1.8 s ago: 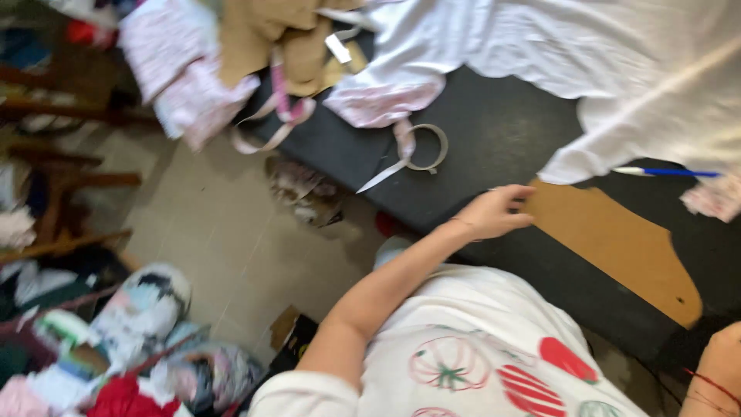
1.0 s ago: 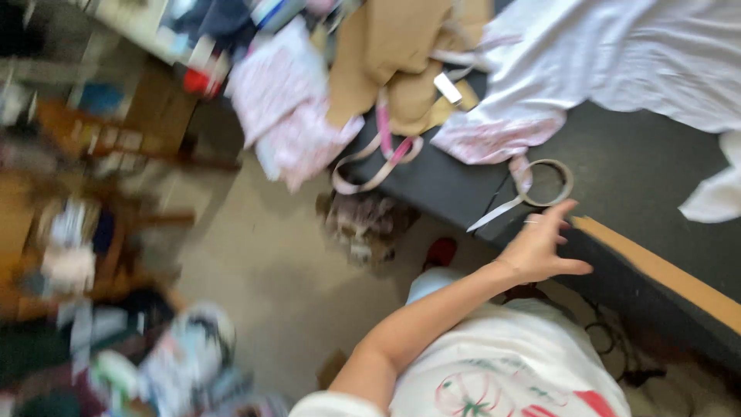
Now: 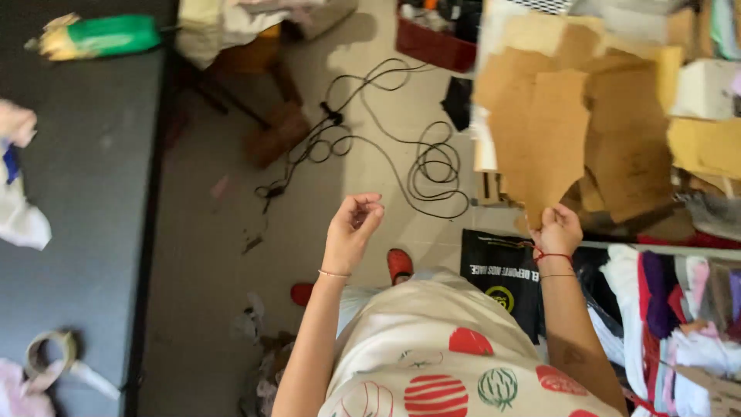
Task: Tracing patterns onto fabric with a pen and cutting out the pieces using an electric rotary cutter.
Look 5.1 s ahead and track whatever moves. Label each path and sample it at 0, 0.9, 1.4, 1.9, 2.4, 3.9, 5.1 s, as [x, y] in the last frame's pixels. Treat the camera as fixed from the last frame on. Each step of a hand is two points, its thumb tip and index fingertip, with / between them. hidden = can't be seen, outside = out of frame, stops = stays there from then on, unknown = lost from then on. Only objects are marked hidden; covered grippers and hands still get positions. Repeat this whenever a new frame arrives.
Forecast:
long narrow brown cardboard pattern: [553, 141] [477, 160] hidden hidden hidden hidden hidden
large pink floral fabric with white back: [17, 203] [17, 203] [17, 203] [17, 203] [17, 203] outside outside
roll of tape: [52, 352] [52, 352] [52, 352] [23, 353] outside hidden outside
blue and white pen: [12, 164] [12, 164] [12, 164] [12, 164] [4, 194] hidden hidden
left hand: [380, 213]/[377, 197] [238, 275]/[232, 259] [85, 378]/[57, 378] [17, 354]/[11, 355] outside outside outside
right hand: [546, 205]/[553, 204] [351, 203]/[345, 189] [111, 238]/[100, 234] [31, 152]/[16, 166] outside unknown

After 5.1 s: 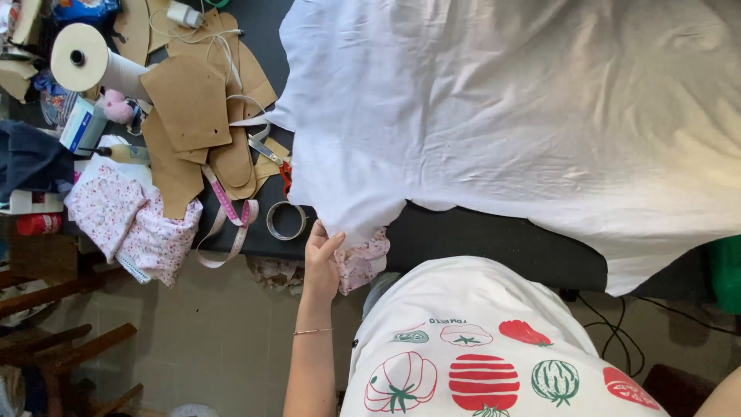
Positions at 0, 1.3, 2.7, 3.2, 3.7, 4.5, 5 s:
large pink floral fabric with white back: [509, 122] [492, 152] [472, 84] [500, 33] [486, 41] [466, 52] outside
left hand: [341, 230]/[334, 215] [370, 300]/[366, 298] [321, 92]/[327, 98] outside [344, 25]/[337, 19] [314, 120]/[312, 119] outside
right hand: [712, 280]/[715, 285] [678, 242]/[680, 240] unknown

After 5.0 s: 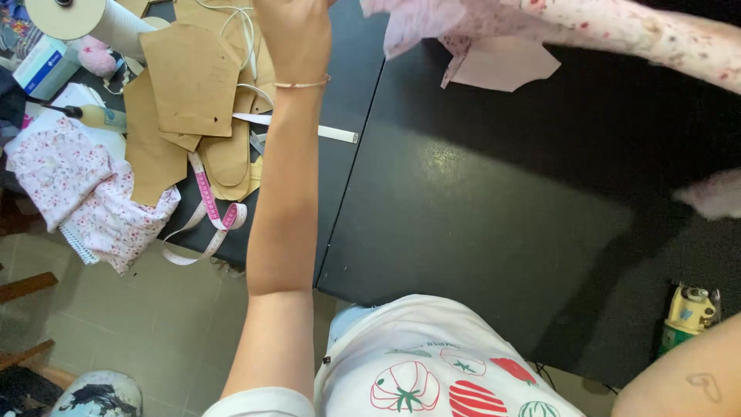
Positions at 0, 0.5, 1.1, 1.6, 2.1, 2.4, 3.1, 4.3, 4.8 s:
rounded brown cardboard pattern: [152, 148] [152, 148] [152, 148] [152, 148] [152, 148] [152, 148] [152, 148] [454, 217] [453, 206]
large pink floral fabric with white back: [544, 25] [525, 159] [519, 193] [523, 181] stops
blue and white pen: hidden hidden [646, 318] [543, 230] [484, 213] [502, 242] [441, 244] [537, 250] [522, 243]
left hand: outside [329, 203]/[327, 206] [324, 238]/[333, 237] [496, 210]/[494, 173] [467, 206]/[472, 179] [408, 229]/[393, 196] [173, 172]/[106, 170] [404, 181]/[397, 159] [415, 165]/[418, 151]

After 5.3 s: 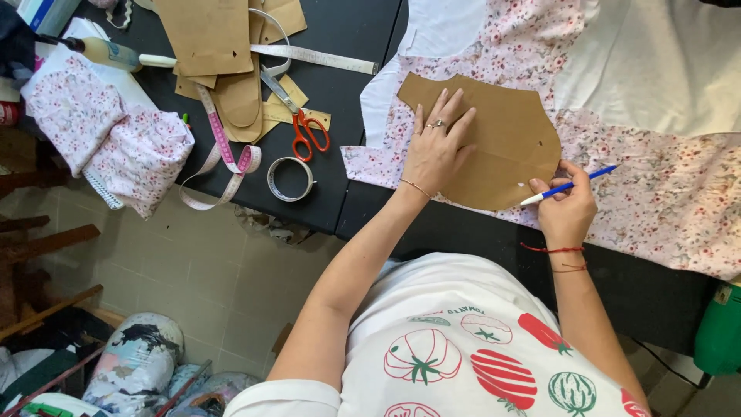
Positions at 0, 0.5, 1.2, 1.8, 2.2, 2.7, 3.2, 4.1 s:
blue and white pen: [567, 185] [565, 183] [442, 53] [458, 64] [519, 83] [587, 100] [476, 68] [583, 100]
left hand: [473, 148]/[474, 112] [479, 159]/[481, 119] [461, 154]/[442, 97] [461, 153]/[441, 93] [457, 153]/[440, 98] [461, 141]/[464, 111] [481, 153]/[462, 90] [480, 153]/[467, 91]
right hand: [532, 181]/[561, 163] [529, 179]/[561, 161] [408, 68]/[407, 66] [423, 62]/[421, 59] [483, 79]/[482, 75] [553, 90]/[553, 86] [451, 70]/[451, 66] [551, 90]/[554, 87]

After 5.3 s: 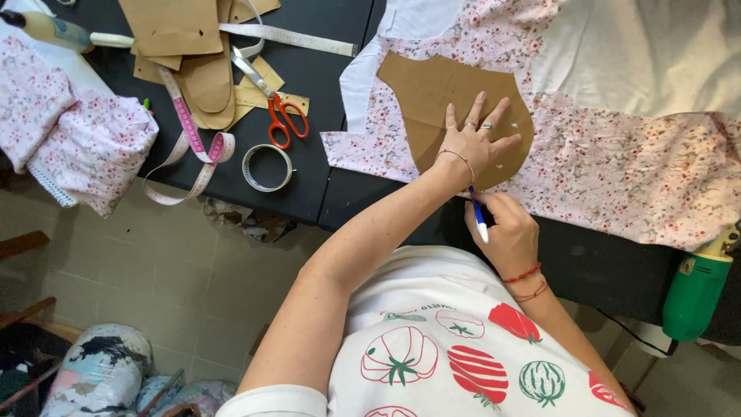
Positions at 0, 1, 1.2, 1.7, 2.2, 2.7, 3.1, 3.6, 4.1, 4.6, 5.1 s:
rounded brown cardboard pattern: [461, 118] [461, 118] [461, 118] [467, 127] [576, 78] [665, 87] stops
blue and white pen: [477, 213] [448, 153] [471, 188] [614, 197] [597, 213] stops
green electric rotary cutter: [698, 290] [698, 290] [698, 290] [698, 290] [704, 273] [666, 353] [475, 286] [445, 248] [486, 227] [539, 197] [564, 154]
left hand: [480, 164]/[517, 138] [383, 73]/[400, 81] [385, 72]/[403, 79] [420, 100]/[425, 66] [476, 43]/[466, 37] [552, 122]/[553, 93] [451, 192]/[466, 182] [440, 196]/[455, 186] [439, 196]/[454, 187] [443, 190]/[454, 187] [444, 188]/[454, 183]
right hand: [469, 202]/[472, 198] [432, 150]/[427, 146] [455, 187]/[448, 184] [594, 191]/[600, 217] [671, 267]/[727, 268] [691, 350]/[667, 331] [452, 270]/[478, 269] [428, 211]/[458, 237] [461, 197]/[491, 218] [520, 183]/[540, 181] [540, 156]/[561, 145]

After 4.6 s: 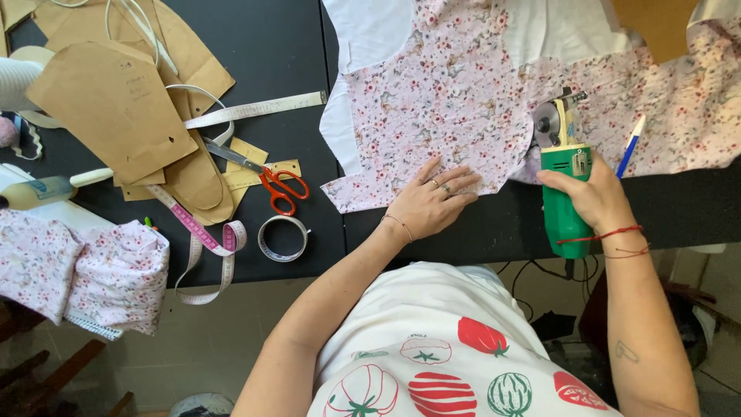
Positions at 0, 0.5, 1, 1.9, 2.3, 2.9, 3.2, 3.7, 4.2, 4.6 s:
green electric rotary cutter: [565, 180] [575, 127] [545, 83] [499, 41] [458, 36] [437, 37] [416, 54] [362, 62] [572, 215] [569, 189]
left hand: [465, 204]/[475, 196] [465, 201]/[473, 193] [484, 152]/[465, 158] [466, 122]/[473, 98] [463, 121]/[471, 99] [465, 120]/[469, 100] [459, 117]/[468, 99] [467, 133]/[476, 104] [372, 211]/[357, 191] [372, 214]/[362, 197]
right hand: [541, 173]/[559, 160] [552, 138]/[568, 116] [523, 99]/[544, 72] [513, 71]/[496, 25] [474, 69]/[456, 23] [466, 61]/[434, 22] [438, 86]/[423, 41] [381, 91]/[375, 42] [586, 241]/[568, 198] [583, 215]/[571, 171]

